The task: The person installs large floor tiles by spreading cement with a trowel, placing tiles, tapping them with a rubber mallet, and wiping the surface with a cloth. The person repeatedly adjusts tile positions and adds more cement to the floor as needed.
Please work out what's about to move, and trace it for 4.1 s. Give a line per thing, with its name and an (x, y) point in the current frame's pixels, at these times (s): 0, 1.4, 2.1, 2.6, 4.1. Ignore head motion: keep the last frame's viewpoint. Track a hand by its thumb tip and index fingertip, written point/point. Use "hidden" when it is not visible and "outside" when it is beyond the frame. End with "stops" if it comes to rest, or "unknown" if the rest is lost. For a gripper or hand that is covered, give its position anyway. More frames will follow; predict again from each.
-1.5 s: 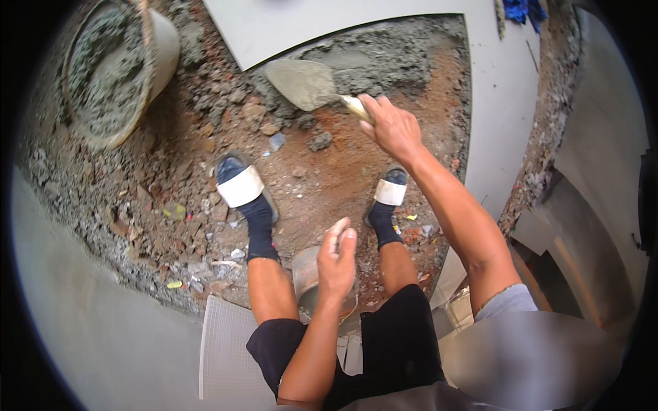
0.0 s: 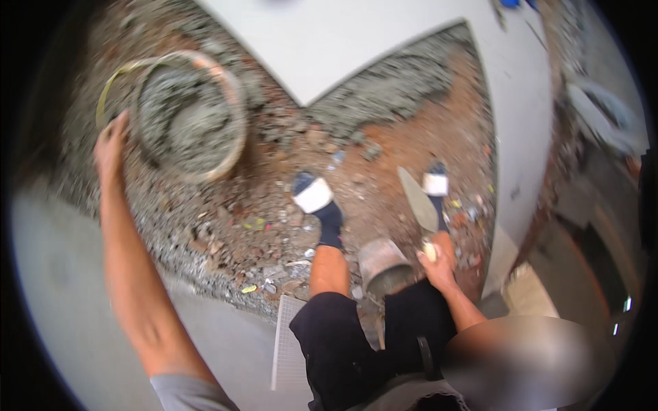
steel trowel with pale handle: (421, 209) (518, 236) (474, 127) (502, 169) (484, 215)
white cement bucket with orange rim: (189, 116) (484, 201) (414, 136) (429, 143) (432, 181)
left hand: (124, 115)/(120, 119) (513, 225)/(502, 237) (432, 112)/(418, 115) (431, 119)/(415, 124) (465, 154)/(453, 155)
right hand: (419, 254)/(424, 251) (501, 240)/(496, 235) (465, 173)/(457, 166) (488, 177)/(479, 173) (475, 219)/(460, 219)

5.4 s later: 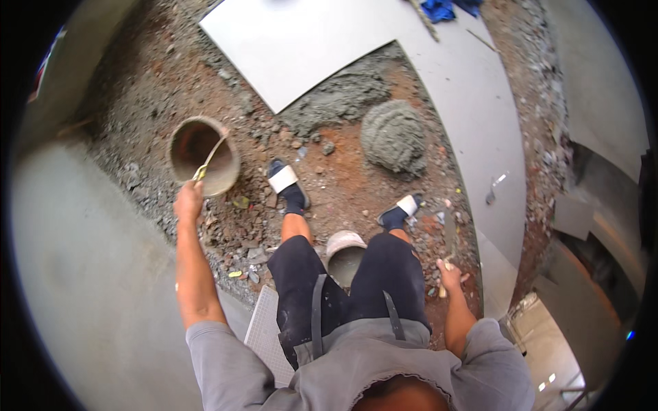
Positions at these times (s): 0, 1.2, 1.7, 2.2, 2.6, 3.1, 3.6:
steel trowel with pale handle: (449, 238) (512, 215) (494, 203) (521, 173) (451, 167) (392, 146) (350, 147)
white cement bucket with orange rim: (205, 155) (171, 167) (171, 167) (171, 167) (171, 167) hidden hidden
left hand: (200, 183)/(194, 183) (397, 325)/(390, 322) (419, 340)/(415, 336) (446, 317)/(439, 314) (422, 262)/(419, 257) (418, 248)/(418, 237) (422, 251)/(425, 241)
right hand: (438, 262)/(440, 271) (514, 234)/(516, 234) (508, 222)/(509, 214) (535, 192)/(538, 184) (464, 192)/(466, 187) (391, 170)/(396, 167) (366, 161)/(372, 154)

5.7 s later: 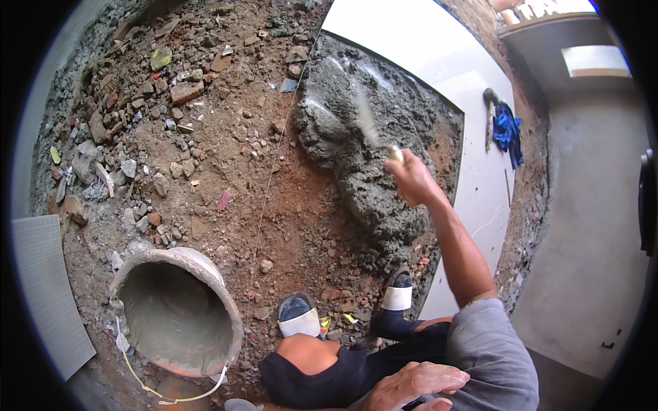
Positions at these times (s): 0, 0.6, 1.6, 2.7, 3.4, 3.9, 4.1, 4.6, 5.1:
steel trowel with pale handle: (370, 123) (336, 83) (324, 140) (396, 230) (425, 132) (450, 155) (453, 162) (421, 236) (348, 210)
left hand: outside/(460, 384) (438, 404)/(454, 379) outside/(460, 396) (413, 383)/(424, 360) (456, 345)/(451, 325) (452, 343)/(447, 322) (453, 334)/(447, 314) (472, 320)/(461, 310) (448, 383)/(450, 368)
right hand: (391, 159)/(395, 167) (362, 113)/(370, 115) (356, 164)/(365, 168) (422, 260)/(431, 253) (434, 155)/(436, 163) (461, 170)/(459, 180) (462, 179)/(461, 190) (424, 261)/(418, 266) (362, 239)/(369, 241)

